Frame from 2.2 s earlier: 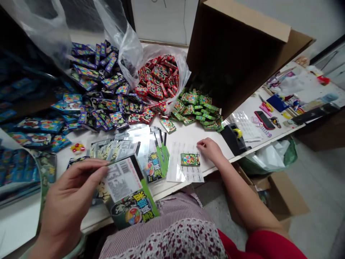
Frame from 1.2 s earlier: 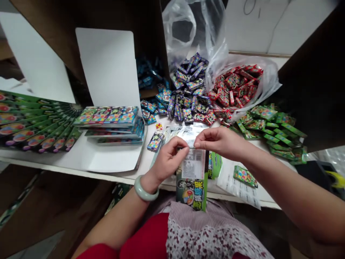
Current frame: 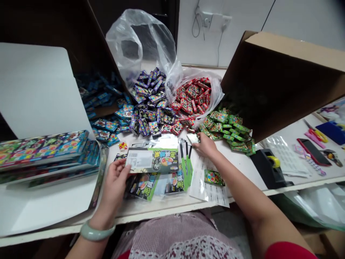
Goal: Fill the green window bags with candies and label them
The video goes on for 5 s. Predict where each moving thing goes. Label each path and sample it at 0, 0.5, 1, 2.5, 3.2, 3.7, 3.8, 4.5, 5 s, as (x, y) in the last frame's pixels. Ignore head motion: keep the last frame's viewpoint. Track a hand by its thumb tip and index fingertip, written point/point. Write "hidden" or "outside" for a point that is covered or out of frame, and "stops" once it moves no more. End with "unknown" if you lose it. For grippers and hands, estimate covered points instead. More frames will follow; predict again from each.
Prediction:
green window bag: (153, 160) (161, 162) (161, 161) (153, 164) (145, 162) (152, 166) (153, 168) (152, 171) (136, 167)
red candy box: (177, 127) (177, 127) (177, 127) (177, 127) (176, 151) (176, 155) (176, 159) (167, 161) hidden
left hand: (131, 164)/(125, 160) (161, 176)/(164, 153) (159, 174)/(159, 147) (153, 177)/(147, 152) (147, 176)/(139, 152) (151, 182)/(146, 153) (153, 183)/(148, 154) (150, 190)/(146, 158) (137, 184)/(127, 156)
right hand: (193, 143)/(196, 136) (198, 148)/(196, 137) (196, 152)/(189, 135) (171, 158)/(165, 146) (176, 155)/(174, 146) (181, 163)/(168, 145) (183, 168)/(166, 154) (169, 172)/(160, 154) (155, 136)/(150, 130)

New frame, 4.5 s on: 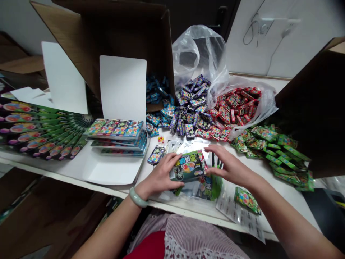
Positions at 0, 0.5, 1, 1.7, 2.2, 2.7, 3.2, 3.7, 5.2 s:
green window bag: (188, 167) (175, 159) (177, 159) (188, 170) (188, 167) (168, 165) (154, 164) (161, 161) (189, 171)
purple candy box: (190, 130) (189, 130) (198, 142) (210, 165) hidden hidden hidden hidden hidden
blue candy box: hidden hidden hidden hidden hidden hidden (151, 120) (194, 141) (209, 168)
left hand: (183, 184)/(185, 154) (173, 174)/(170, 148) (175, 175)/(173, 147) (181, 187)/(185, 156) (183, 184)/(183, 153) (169, 190)/(164, 152) (148, 191)/(150, 154) (162, 181)/(157, 151) (185, 189)/(186, 157)
right hand: (205, 173)/(200, 154) (191, 136)/(188, 130) (207, 152)/(201, 145) (217, 178)/(205, 166) (205, 176)/(198, 148) (176, 131)/(174, 129) (149, 124)/(151, 121) (202, 143)/(199, 142) (215, 181)/(199, 157)

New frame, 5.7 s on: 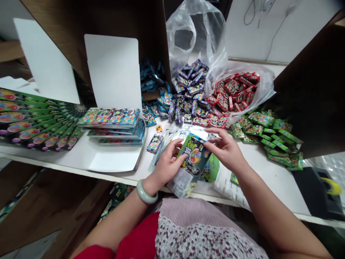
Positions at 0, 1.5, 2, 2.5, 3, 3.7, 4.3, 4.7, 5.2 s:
green window bag: (190, 164) (192, 181) (191, 181) (190, 179) (189, 178) (189, 179) (189, 180) (190, 175) (192, 173)
blue candy box: (198, 139) (196, 157) (194, 158) (191, 154) (191, 155) hidden hidden hidden hidden
left hand: (187, 157)/(184, 141) (185, 175)/(186, 156) (185, 157)/(184, 158) (186, 156)/(187, 154) (187, 152)/(186, 153) (187, 157)/(188, 159) (181, 161)/(185, 154) (184, 156)/(187, 154) (189, 153)/(192, 151)
right hand: (204, 145)/(204, 134) (206, 163)/(210, 154) (204, 158)/(203, 154) (196, 155)/(198, 155) (197, 155)/(198, 157) (202, 161)/(198, 160) (201, 162)/(199, 160) (222, 159)/(219, 152) (250, 165)/(249, 166)

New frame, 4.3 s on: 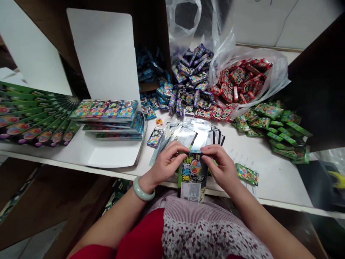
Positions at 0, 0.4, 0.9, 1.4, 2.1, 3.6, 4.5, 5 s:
green window bag: (193, 176) (195, 170) (198, 168) (204, 173) (196, 173) (101, 106) stops
green window bag: hidden hidden hidden hidden hidden (180, 149) (179, 132) (194, 142)
left hand: (185, 156)/(189, 149) (187, 151)/(190, 149) (193, 147)/(196, 146) (199, 153)/(198, 151) (199, 151)/(194, 150) (181, 159)/(176, 139) (171, 142)/(173, 133) (186, 145)/(190, 132)
right hand: (205, 157)/(204, 155) (229, 154)/(226, 147) (255, 159)/(254, 160) (236, 151)/(236, 154) (197, 145)/(201, 148) (187, 138)/(186, 129) (187, 128)/(187, 128) (203, 136)/(198, 138)

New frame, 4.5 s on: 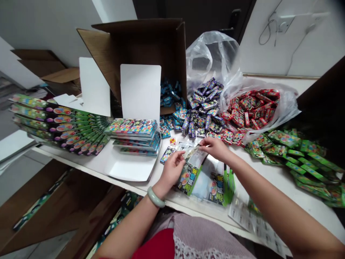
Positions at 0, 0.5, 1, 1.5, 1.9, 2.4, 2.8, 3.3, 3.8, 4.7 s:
green window bag: (191, 153) (206, 166) (202, 163) (201, 165) (206, 185) (214, 195) (211, 199) (209, 201) (207, 202) (218, 197)
left hand: (183, 162)/(185, 153) (197, 167)/(202, 155) (194, 158)/(193, 149) (195, 162)/(193, 155) (199, 160)/(194, 145) (200, 165)/(204, 161) (202, 169)/(204, 168) (206, 169)/(204, 169) (202, 177)/(202, 176) (205, 169)/(204, 167)
right hand: (199, 150)/(199, 150) (214, 160)/(208, 162) (207, 167)/(206, 153) (205, 183)/(215, 184) (213, 203)/(209, 196) (226, 175)/(229, 162) (225, 174)/(225, 170) (218, 172)/(219, 171) (221, 181)/(219, 179) (266, 181)/(262, 177)

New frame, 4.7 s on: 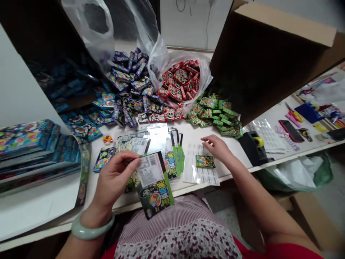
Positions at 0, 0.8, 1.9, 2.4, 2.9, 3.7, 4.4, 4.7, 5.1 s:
green window bag: (154, 184) (136, 195) (149, 186) (139, 148) (134, 154) (118, 174) (118, 174) (146, 169) (140, 165)
green candy box: hidden hidden hidden hidden (216, 118) (156, 152) (161, 153) (182, 145) (177, 155)
left hand: (139, 160)/(138, 159) (144, 162)/(143, 162) (143, 161)/(141, 157) (114, 151)/(112, 145) unknown
right hand: (201, 144)/(198, 142) (166, 153)/(169, 154) (143, 158)/(146, 159) (225, 108)/(225, 106) (210, 125)/(218, 109) (158, 171)/(158, 136) (167, 163)/(160, 147) (186, 154)/(181, 141) (184, 163)/(173, 150)

